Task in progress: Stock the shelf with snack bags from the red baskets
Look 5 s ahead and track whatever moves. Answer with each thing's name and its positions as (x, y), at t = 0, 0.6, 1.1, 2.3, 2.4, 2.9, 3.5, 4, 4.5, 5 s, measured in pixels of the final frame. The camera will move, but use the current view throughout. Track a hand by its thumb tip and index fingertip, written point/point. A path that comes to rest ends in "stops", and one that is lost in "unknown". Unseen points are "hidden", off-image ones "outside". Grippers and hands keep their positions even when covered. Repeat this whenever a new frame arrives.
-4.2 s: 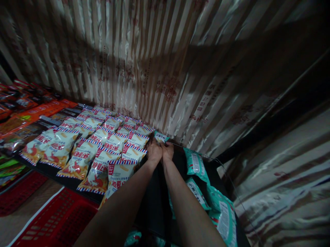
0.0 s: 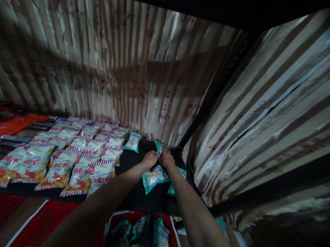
teal snack bag: (161, 148) (155, 150) (126, 197) outside outside outside outside outside outside outside
right hand: (156, 156)/(163, 148) (162, 154)/(157, 153) (144, 197)/(143, 186) outside outside outside outside outside unknown

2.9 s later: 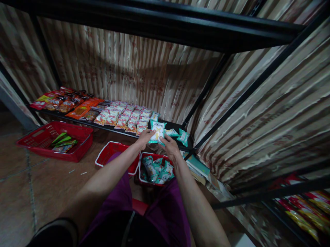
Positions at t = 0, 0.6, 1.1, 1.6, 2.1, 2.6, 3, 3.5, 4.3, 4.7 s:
teal snack bag: (157, 132) (160, 135) (163, 135) (157, 136) (156, 139) (154, 140) (156, 141) (157, 143) (161, 144) (162, 145)
left hand: (158, 130)/(155, 132) (160, 134)/(158, 134) (162, 131)/(160, 132) (153, 128)/(154, 130) (152, 131)/(154, 132) (150, 132)/(154, 133) (155, 133)/(158, 136) (157, 137)/(156, 137) (157, 138)/(157, 137) (157, 143)/(157, 141)
right hand: (160, 137)/(162, 134) (162, 142)/(165, 138) (163, 144)/(166, 136) (157, 150)/(162, 140) (162, 146)/(165, 145) (161, 151)/(162, 149) (162, 147)/(163, 144) (163, 148)/(166, 141) (156, 148)/(161, 142) (163, 147)/(165, 143)

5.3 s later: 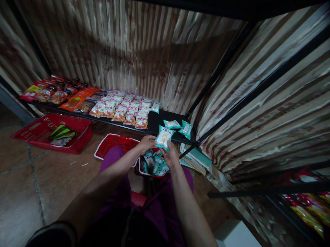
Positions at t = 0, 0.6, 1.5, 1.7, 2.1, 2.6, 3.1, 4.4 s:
teal snack bag: (164, 138) (162, 130) (161, 108) (159, 108) (158, 108) (157, 109) (157, 108) (155, 112)
left hand: (158, 143)/(158, 139) (154, 138)/(157, 132) (157, 114)/(156, 112) stops
right hand: (168, 140)/(167, 139) (165, 133)/(166, 131) (162, 110)/(162, 109) (161, 110)/(161, 109) (160, 110)/(160, 110) (159, 112)/(160, 111) (159, 111)/(161, 110) (172, 129)/(172, 126)

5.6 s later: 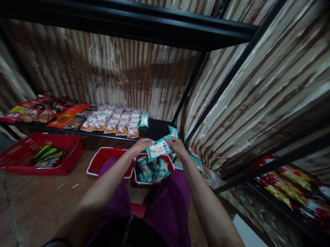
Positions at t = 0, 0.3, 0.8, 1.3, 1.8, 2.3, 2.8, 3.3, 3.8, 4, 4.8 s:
teal snack bag: (160, 148) (158, 150) (159, 154) (150, 146) (148, 144) (149, 149) (149, 154) (149, 154) (149, 159) stops
left hand: (157, 143)/(155, 143) (154, 148)/(153, 147) (153, 155)/(153, 154) (146, 150)/(147, 150) (144, 149)/(145, 148) (144, 145)/(144, 143) (143, 143)/(141, 143) (142, 142)/(140, 145) (146, 144)/(145, 144) (146, 144)/(147, 144) (143, 144)/(145, 145)
right hand: (164, 138)/(165, 140) (160, 136)/(163, 142) (155, 138)/(160, 142) (164, 134)/(166, 130) (153, 153)/(155, 152) (156, 158)/(157, 157) (157, 163)/(158, 160) (158, 162)/(160, 160) (159, 164)/(160, 162) (159, 164)/(160, 162) (163, 163)/(164, 162)

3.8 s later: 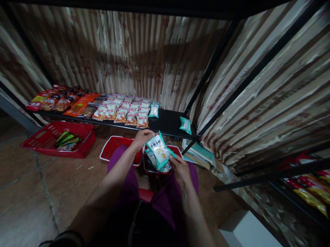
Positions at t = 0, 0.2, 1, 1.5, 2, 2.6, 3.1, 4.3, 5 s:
teal snack bag: (159, 150) (160, 150) (161, 151) (165, 145) (164, 143) (160, 144) (158, 150) (167, 147) (162, 140)
left hand: (156, 135)/(155, 136) (156, 136)/(157, 135) (153, 136)/(154, 136) (156, 135)/(155, 136) (154, 132)/(152, 134) (152, 135)/(151, 134) (154, 137)/(154, 136) (164, 151)/(164, 149) (158, 149)/(160, 144)
right hand: (169, 156)/(170, 154) (170, 157)/(170, 154) (173, 155)/(174, 155) (175, 154)/(176, 155) (169, 158)/(166, 155) (164, 162)/(160, 159) (174, 151)/(173, 146) unknown

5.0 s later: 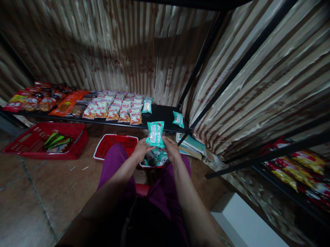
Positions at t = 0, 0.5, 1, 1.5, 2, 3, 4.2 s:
left hand: (152, 144)/(154, 139) (153, 140)/(153, 137) (152, 142)/(150, 134) (152, 144)/(150, 135) (154, 152)/(156, 138) (151, 142)/(149, 139) (154, 133)/(151, 134)
right hand: (162, 136)/(162, 137) (162, 141)/(162, 139) (161, 143)/(163, 135) (157, 141)/(158, 135) (158, 141)/(156, 136) (158, 144)/(159, 139) (159, 137)/(158, 135)

